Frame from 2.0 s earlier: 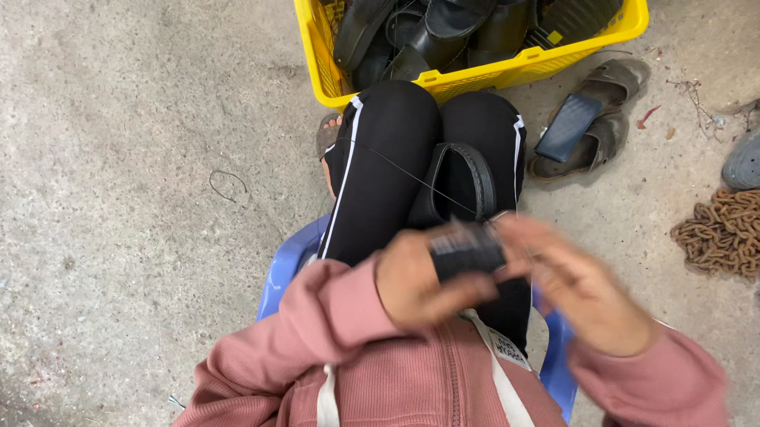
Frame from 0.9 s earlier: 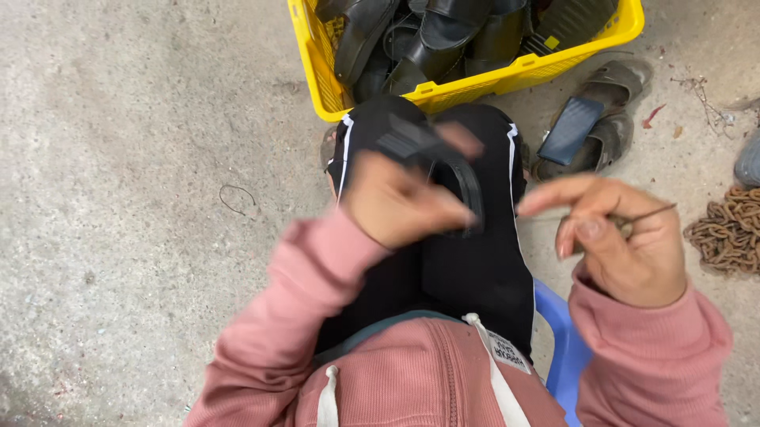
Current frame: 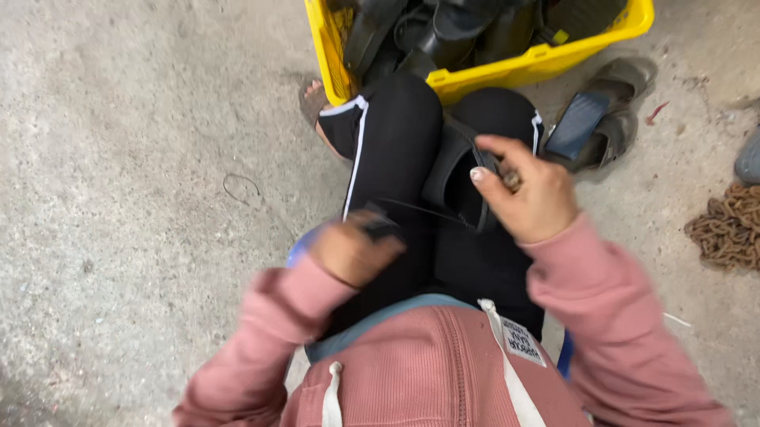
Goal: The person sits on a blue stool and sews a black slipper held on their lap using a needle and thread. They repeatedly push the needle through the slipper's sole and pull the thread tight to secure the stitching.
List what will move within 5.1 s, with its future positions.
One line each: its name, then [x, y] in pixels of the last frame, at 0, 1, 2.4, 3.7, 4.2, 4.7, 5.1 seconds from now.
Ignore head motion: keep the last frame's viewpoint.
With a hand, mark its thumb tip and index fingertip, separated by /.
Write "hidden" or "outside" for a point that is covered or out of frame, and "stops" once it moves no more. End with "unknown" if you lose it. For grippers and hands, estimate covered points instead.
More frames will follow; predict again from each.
black slipper: [461, 172] [487, 149] [471, 156] stops
wooden-handled sewing awl: [508, 177] [531, 208] [519, 212] [551, 250] hidden hidden hidden
black thread: [427, 211] hidden [404, 187] [435, 157] [452, 160] [528, 206] [428, 169]
left hand: [396, 241]/[381, 227] [499, 211]/[496, 139] [477, 275]/[479, 270] [455, 210]/[478, 182] [507, 301]/[513, 268] [415, 257]/[441, 265] [325, 71]/[355, 78]
right hand: [478, 174]/[480, 144] [557, 231]/[529, 196] [521, 225]/[528, 217] [507, 240]/[508, 239] [529, 267]/[480, 235] [704, 160]/[694, 123] [550, 215]/[565, 235]

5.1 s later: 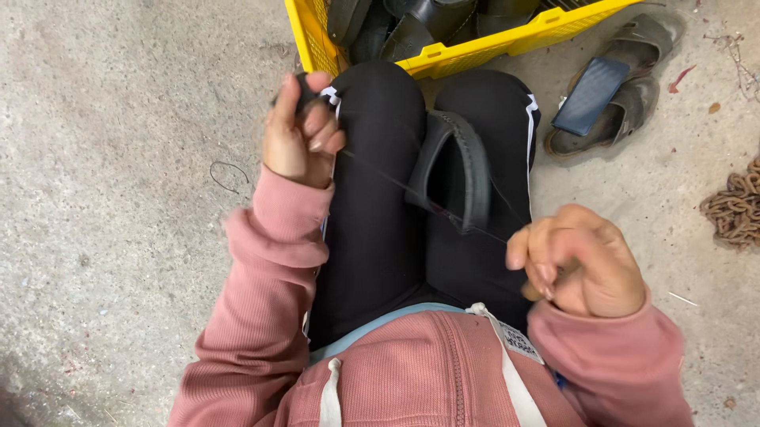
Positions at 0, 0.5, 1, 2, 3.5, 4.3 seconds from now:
black slipper: [451, 168] [451, 168] [465, 170] [464, 181] stops
wooden-handled sewing awl: hidden [601, 222] [514, 232] [502, 254] [494, 245] [522, 258]
black thread: [410, 190] [403, 211] [400, 213] [397, 215] [348, 205] [472, 274]
left hand: [288, 75]/[325, 81] [289, 194]/[362, 154] [464, 253]/[459, 170] [157, 222]/[145, 239] [438, 273]/[444, 262] [466, 252]/[471, 189]
right hand: [548, 242]/[564, 268] [574, 225]/[572, 193] [550, 260]/[509, 220] [499, 268]/[515, 265] [504, 256]/[495, 232] [519, 250]/[478, 227]

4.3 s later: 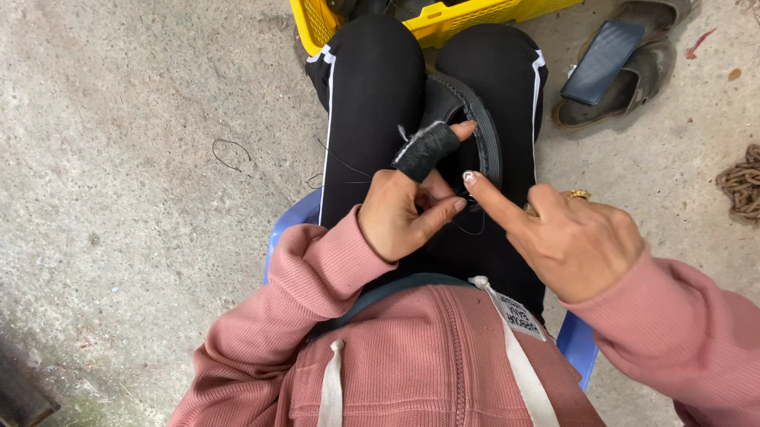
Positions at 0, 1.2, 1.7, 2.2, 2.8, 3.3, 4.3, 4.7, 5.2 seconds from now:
wooden-handled sewing awl: [522, 211] [580, 218] hidden hidden [627, 231] [508, 200] [508, 209] [506, 209] [494, 207]
black thread: [469, 225] [432, 187] [424, 152] [531, 206] [425, 170] [411, 178] [341, 163] [467, 208] [467, 210]
left hand: [463, 205]/[468, 135] [381, 138]/[366, 101] [497, 301]/[467, 294] [389, 259]/[402, 254] [291, 56]/[347, 69] [170, 138]/[141, 151] [448, 213]/[450, 191] [427, 237]/[433, 239] [458, 228]/[469, 162]
right hand: [519, 204]/[477, 179] [538, 230]/[560, 197] [510, 255]/[475, 224] [754, 308]/[741, 289] [588, 215]/[570, 244] [541, 227]/[509, 189] [508, 231]/[513, 209] [507, 220]/[526, 227] [514, 220]/[498, 192]

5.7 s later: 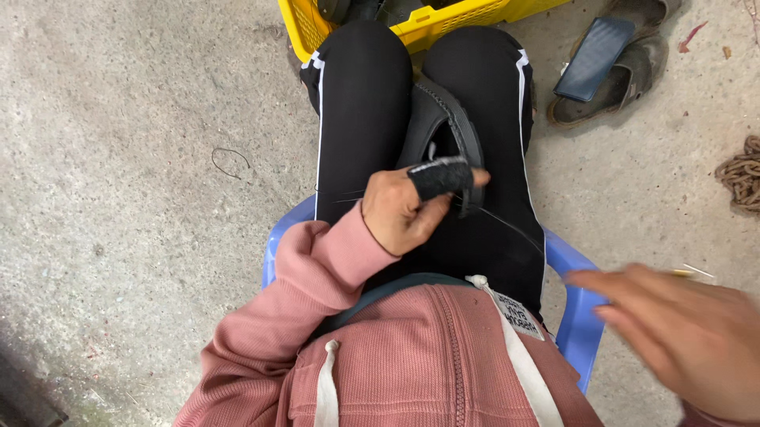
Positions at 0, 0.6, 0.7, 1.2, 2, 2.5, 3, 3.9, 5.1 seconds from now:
wooden-handled sewing awl: hidden hidden hidden [604, 201] [588, 199] [569, 211] [552, 199] [488, 165] [491, 225]
black thread: [505, 223] [406, 153] [407, 151] [491, 202] [484, 200] [495, 201] [396, 168] [327, 186] [337, 185]
left hand: [435, 191]/[472, 173] [470, 273]/[483, 252] [475, 298]/[497, 277] [421, 247]/[436, 200] [341, 138]/[377, 127] [441, 218]/[447, 175] [317, 117]/[335, 142] [110, 140]/[106, 141] [472, 241]/[468, 164]
right hand: [607, 310]/[577, 273] [497, 247]/[468, 227] [510, 269]/[485, 229] [576, 184]/[574, 146] [547, 189]/[537, 216] [602, 162]/[585, 196] [582, 138]/[563, 166] [450, 164]/[443, 116] [528, 256]/[496, 218]

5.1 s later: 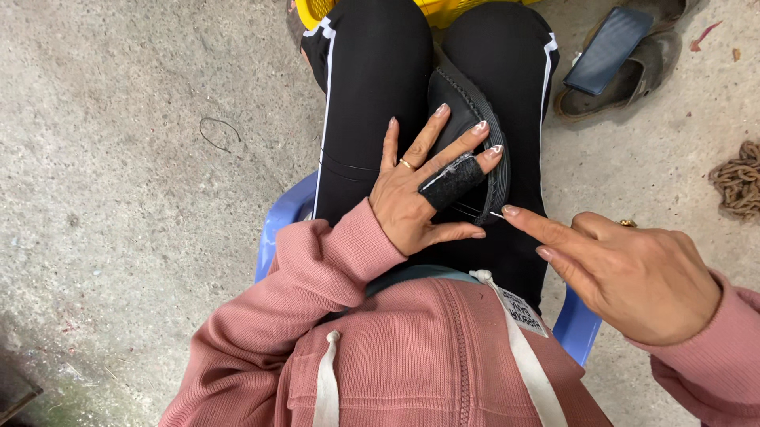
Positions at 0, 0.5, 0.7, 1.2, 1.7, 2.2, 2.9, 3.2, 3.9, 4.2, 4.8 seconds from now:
wooden-handled sewing awl: [511, 221] [558, 229] [508, 204] [509, 215] [528, 226] hidden hidden hidden [669, 222] [511, 212] [563, 218]
black thread: [350, 170] [350, 170] [350, 170] [391, 188] [362, 182] [459, 205] [560, 196] [511, 216] [358, 185] [396, 175] [405, 102]
left hand: [487, 236]/[492, 154] [491, 236]/[504, 159] [495, 228]/[509, 152] [460, 275]/[457, 261] [476, 236]/[505, 180] [408, 142]/[419, 104] [459, 225]/[490, 182] [423, 260]/[452, 255] [495, 233]/[487, 185] [221, 101]/[208, 91] [493, 229]/[499, 147]
right hand: [547, 255]/[517, 214] [548, 248]/[518, 212] [525, 236]/[515, 208] [515, 228]/[527, 213] [560, 246]/[520, 199] [597, 290]/[581, 289] [686, 216]/[736, 171] [575, 210]/[585, 167] [605, 199]/[606, 193] [549, 241]/[516, 202] [552, 241]/[514, 201]

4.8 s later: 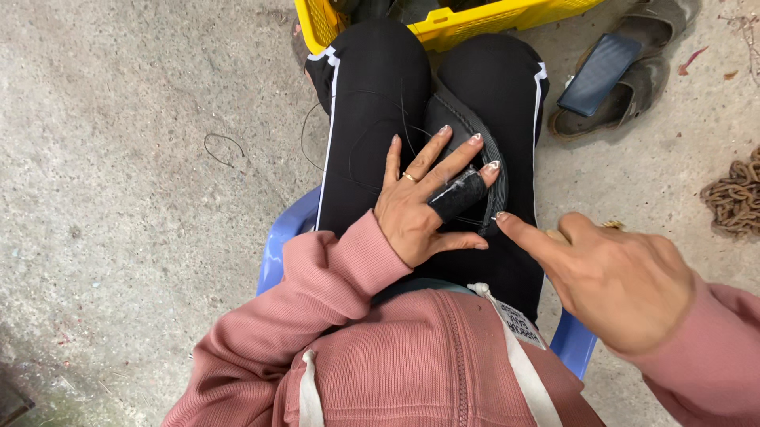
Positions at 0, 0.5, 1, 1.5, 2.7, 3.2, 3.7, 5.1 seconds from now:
black slipper: [465, 152] [463, 176] [463, 176] [463, 171] [465, 163] [465, 176] [471, 174] [458, 169]
wooden-handled sewing awl: [553, 236] [509, 256] [500, 249] [497, 247] [530, 260] [516, 267] [530, 262] hidden
black thread: [404, 125] [451, 241] [360, 220] [468, 268] [508, 235] [499, 234] [509, 234] [411, 197]
left hand: [487, 246]/[492, 169] [422, 235]/[421, 218] [456, 264]/[440, 247] [467, 254]/[475, 213] [504, 237]/[474, 228] [491, 223]/[501, 205] [502, 252]/[483, 229] [304, 77]/[349, 87]
right hand: [544, 258]/[507, 220] [507, 270]/[513, 263] [504, 260]/[505, 245] [504, 257]/[496, 223] [530, 226]/[521, 238] [528, 223]/[516, 239] [544, 219]/[537, 240] [583, 250]/[573, 274]

